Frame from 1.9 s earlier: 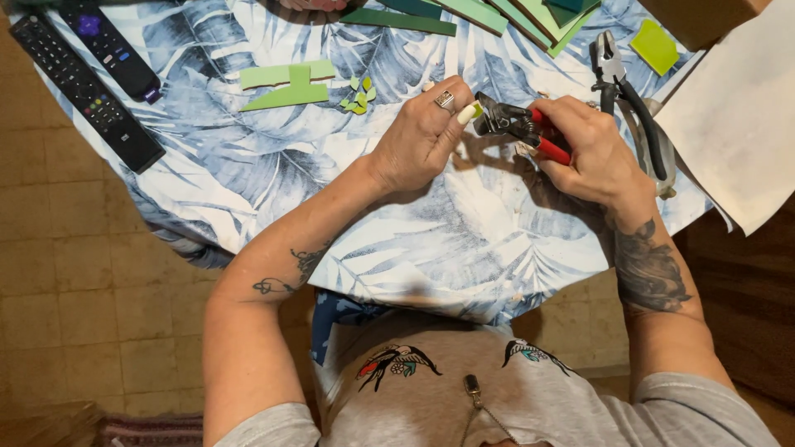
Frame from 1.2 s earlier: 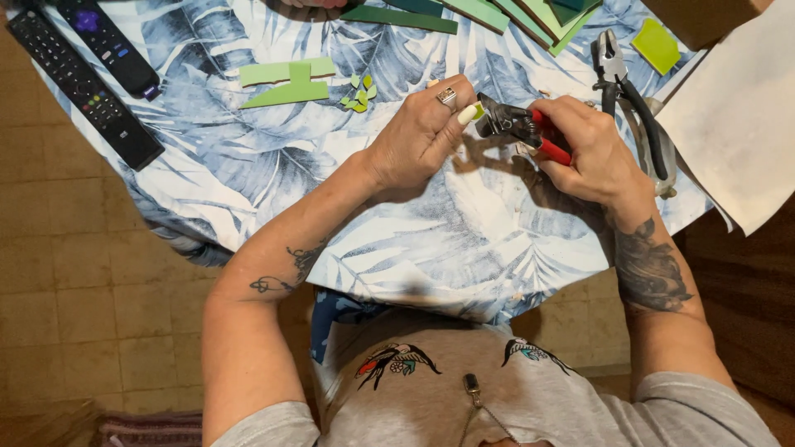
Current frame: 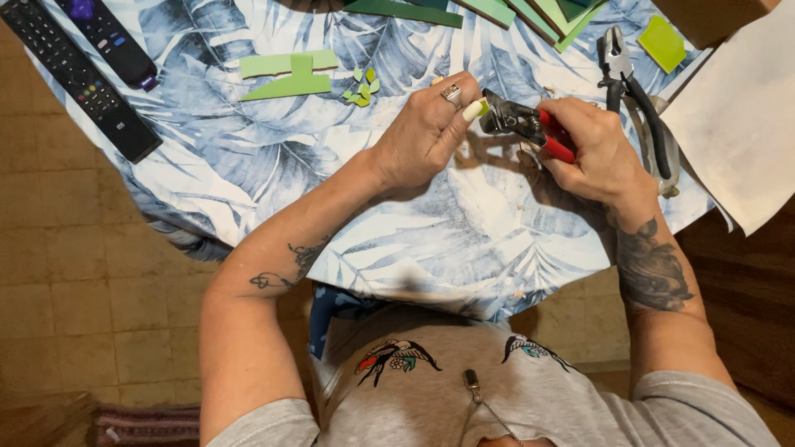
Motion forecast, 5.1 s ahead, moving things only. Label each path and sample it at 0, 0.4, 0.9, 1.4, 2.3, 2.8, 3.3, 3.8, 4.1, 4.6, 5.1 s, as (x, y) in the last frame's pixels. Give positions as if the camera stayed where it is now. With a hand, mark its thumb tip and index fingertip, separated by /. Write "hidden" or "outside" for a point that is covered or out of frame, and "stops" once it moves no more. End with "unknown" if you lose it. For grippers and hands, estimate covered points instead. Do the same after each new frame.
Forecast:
small lime green tile piece: (483, 108) (482, 109) (478, 107) (466, 123) (481, 110) (487, 108) (484, 114) stops
left hand: (476, 104)/(463, 122) (476, 106)/(462, 118) (473, 96)/(460, 110) (446, 128)/(448, 120) (478, 103)/(467, 119) (480, 101)/(470, 116) (479, 107)/(470, 122) (474, 109)/(463, 126) (475, 115)/(464, 127) (477, 114)/(464, 126) (477, 104)/(464, 122)

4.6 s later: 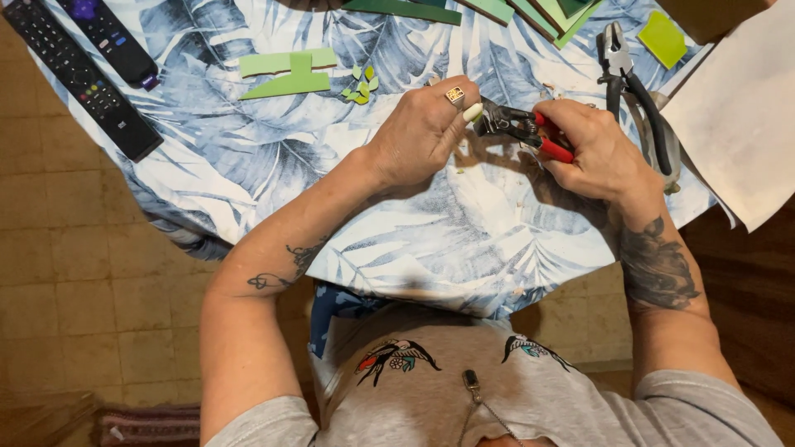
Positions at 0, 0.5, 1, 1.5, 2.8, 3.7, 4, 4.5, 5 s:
left hand: (475, 110)/(462, 123) (474, 100)/(462, 119) (476, 102)/(464, 117) (473, 106)/(464, 123) (470, 109)/(456, 122) (472, 98)/(464, 116) (471, 100)/(465, 115) (468, 105)/(461, 119) (453, 122)/(456, 121)

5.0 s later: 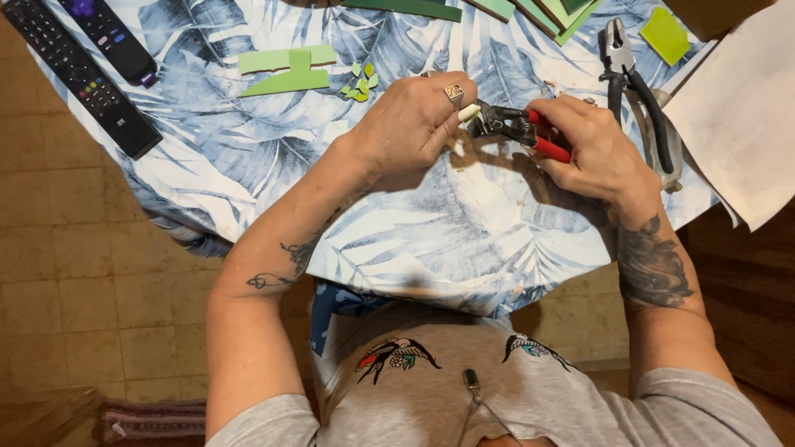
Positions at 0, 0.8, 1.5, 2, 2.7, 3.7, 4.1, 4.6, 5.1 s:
small lime green tile piece: (475, 115) (485, 102) (486, 107) stops
left hand: (452, 119)/(455, 118) (472, 100)/(470, 112) (475, 102)/(471, 118) (470, 114)/(458, 121) (475, 108)/(471, 117) (475, 109)/(471, 119) (471, 116)/(464, 116) (475, 112)/(468, 115) (471, 113)/(465, 122)
right hand: (542, 157)/(529, 106) (546, 154)/(534, 102) (559, 152)/(540, 118) (545, 158)/(531, 105) (551, 154)/(538, 102) (556, 147)/(543, 116) (554, 156)/(533, 96) (551, 156)/(537, 97) (559, 155)/(541, 108)

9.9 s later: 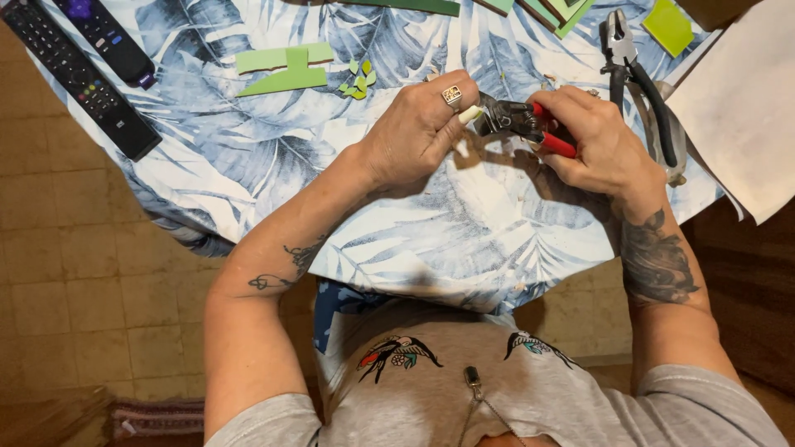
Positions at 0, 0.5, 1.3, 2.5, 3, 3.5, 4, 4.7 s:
red-handled tile nippers: (525, 120) (529, 122) (553, 89) (581, 128) (579, 112) (622, 85) (659, 185) (656, 228)
small lime green tile piece: (478, 114) (478, 112) (483, 103) (491, 117) (487, 125) (359, 86) hidden hidden
left hand: (469, 115)/(463, 120) (472, 109)/(460, 122) (475, 106)/(468, 116) (482, 109)/(479, 126) (465, 126)/(473, 122) (347, 107)/(340, 110) (333, 120)/(312, 116) (530, 156)/(497, 81)
right hand: (549, 153)/(531, 99) (561, 153)/(538, 114) (570, 127)/(565, 88) (559, 165)/(534, 144) (558, 150)/(532, 118) (588, 143)/(566, 94) (619, 223)/(599, 187) (598, 259)/(584, 223)

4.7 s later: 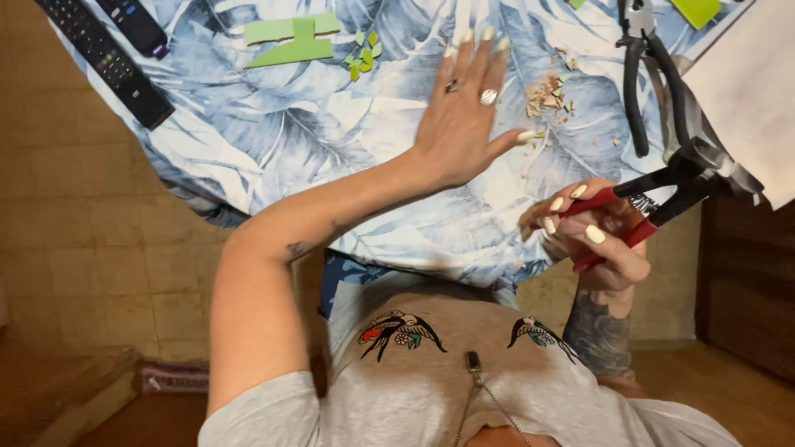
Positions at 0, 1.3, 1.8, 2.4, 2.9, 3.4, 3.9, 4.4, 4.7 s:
red-handled tile nippers: (648, 204) (675, 196) (686, 209) (660, 161) (632, 158) (624, 100) (544, 64) (537, 79) (545, 78)
long dark green tile strip: outside outside outside outside outside outside (449, 31) (453, 70) (437, 80)
left hand: (532, 132)/(502, 53) (466, 209)/(447, 127) (604, 135)/(602, 54) (438, 85)/(443, 78) outside outside (411, 28)/(402, 27) (434, 60)/(449, 44) (433, 89)/(439, 79)
right hand: (590, 234)/(577, 198) (614, 226)/(600, 184) (616, 227)/(615, 187) (601, 179)/(602, 153) (583, 181)/(580, 153) (592, 140)/(579, 117) (566, 108)/(561, 64) (559, 121)/(555, 66) (569, 119)/(562, 59)

